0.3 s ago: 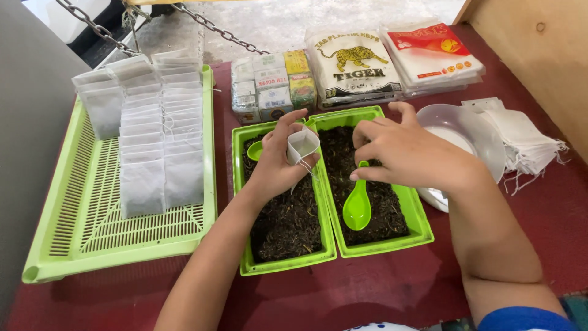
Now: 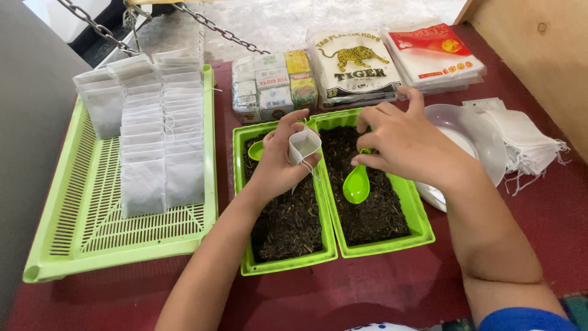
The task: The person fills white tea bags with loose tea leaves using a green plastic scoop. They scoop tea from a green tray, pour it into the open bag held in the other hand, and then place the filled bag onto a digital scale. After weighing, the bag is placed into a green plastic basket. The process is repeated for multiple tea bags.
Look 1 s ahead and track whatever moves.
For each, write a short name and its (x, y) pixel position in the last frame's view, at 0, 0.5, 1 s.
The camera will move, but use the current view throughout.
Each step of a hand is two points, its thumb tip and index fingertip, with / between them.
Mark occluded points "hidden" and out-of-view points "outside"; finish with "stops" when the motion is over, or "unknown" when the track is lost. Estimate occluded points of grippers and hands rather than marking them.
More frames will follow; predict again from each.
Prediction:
green plastic scoop: (357, 181) (359, 207) (366, 179)
right hand: (356, 164)/(367, 156) (354, 191)/(365, 182) (371, 147)/(388, 152)

